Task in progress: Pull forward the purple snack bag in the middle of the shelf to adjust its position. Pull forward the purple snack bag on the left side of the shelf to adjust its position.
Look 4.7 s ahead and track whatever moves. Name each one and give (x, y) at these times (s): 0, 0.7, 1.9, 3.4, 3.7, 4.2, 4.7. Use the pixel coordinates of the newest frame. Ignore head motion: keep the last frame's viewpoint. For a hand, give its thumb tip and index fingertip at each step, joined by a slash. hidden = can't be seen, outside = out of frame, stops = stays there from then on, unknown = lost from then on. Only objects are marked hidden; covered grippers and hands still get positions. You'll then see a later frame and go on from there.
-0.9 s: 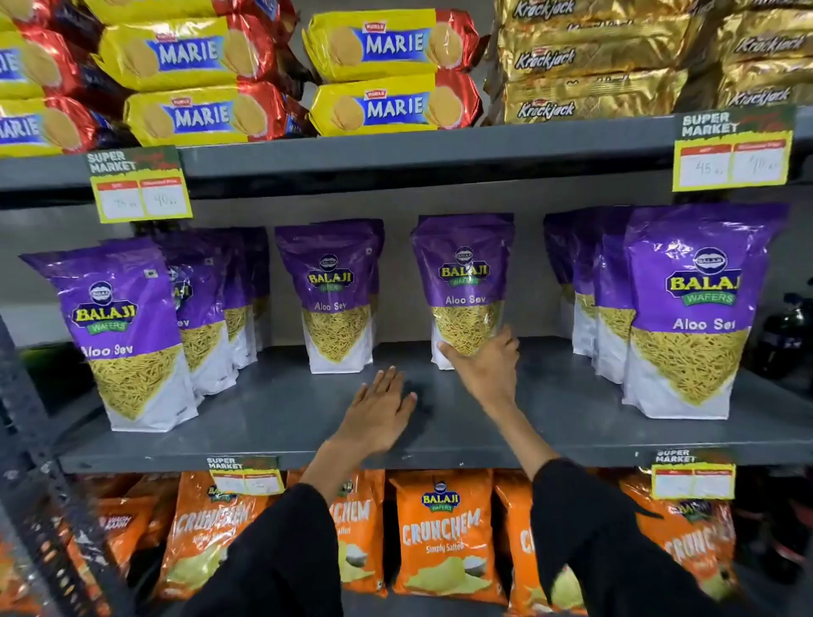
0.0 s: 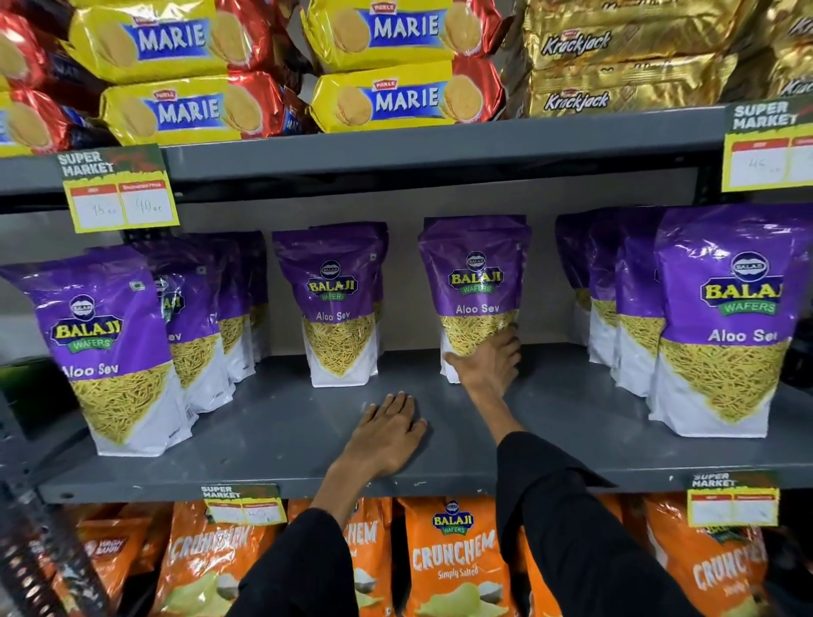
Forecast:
purple Balaji Aloo Sev bag: (476, 302) (487, 323) (505, 335) stops
left hand: (422, 419)/(409, 393) (422, 418)/(408, 394) (431, 429)/(416, 412) (429, 430)/(414, 410) (428, 430)/(414, 418) (286, 426)/(288, 419) (262, 428)/(262, 409)
right hand: (442, 358)/(516, 332) (451, 393)/(537, 354) (470, 433)/(570, 379) (458, 409)/(550, 374) (465, 413)/(558, 376) (335, 386)/(371, 363) (295, 359)/(380, 334)

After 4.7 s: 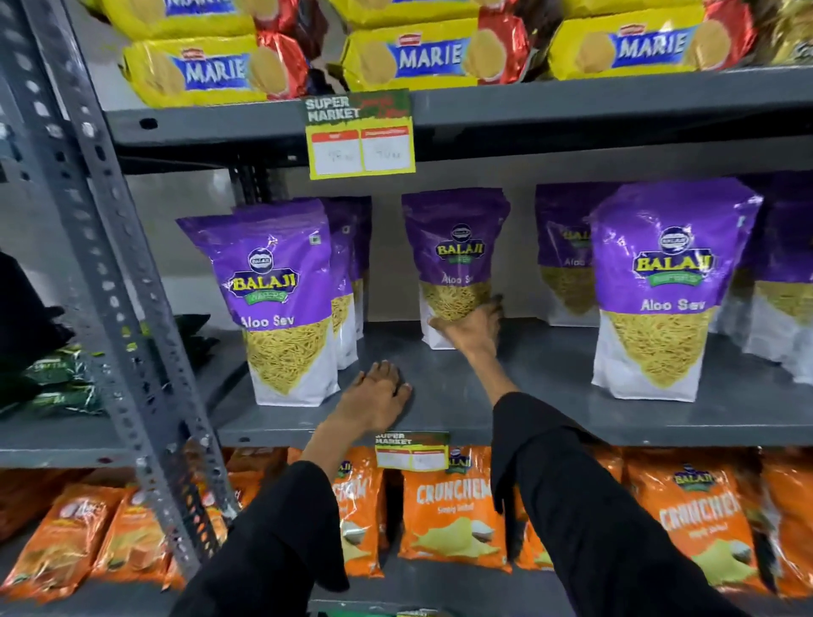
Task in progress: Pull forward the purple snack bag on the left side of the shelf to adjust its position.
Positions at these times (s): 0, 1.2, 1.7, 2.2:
purple Balaji Aloo Sev bag: (457, 268) (462, 286) (463, 294) (465, 295)
right hand: (428, 320)/(505, 298) (427, 357)/(508, 323) (427, 370)/(513, 333) (426, 370)/(511, 334)

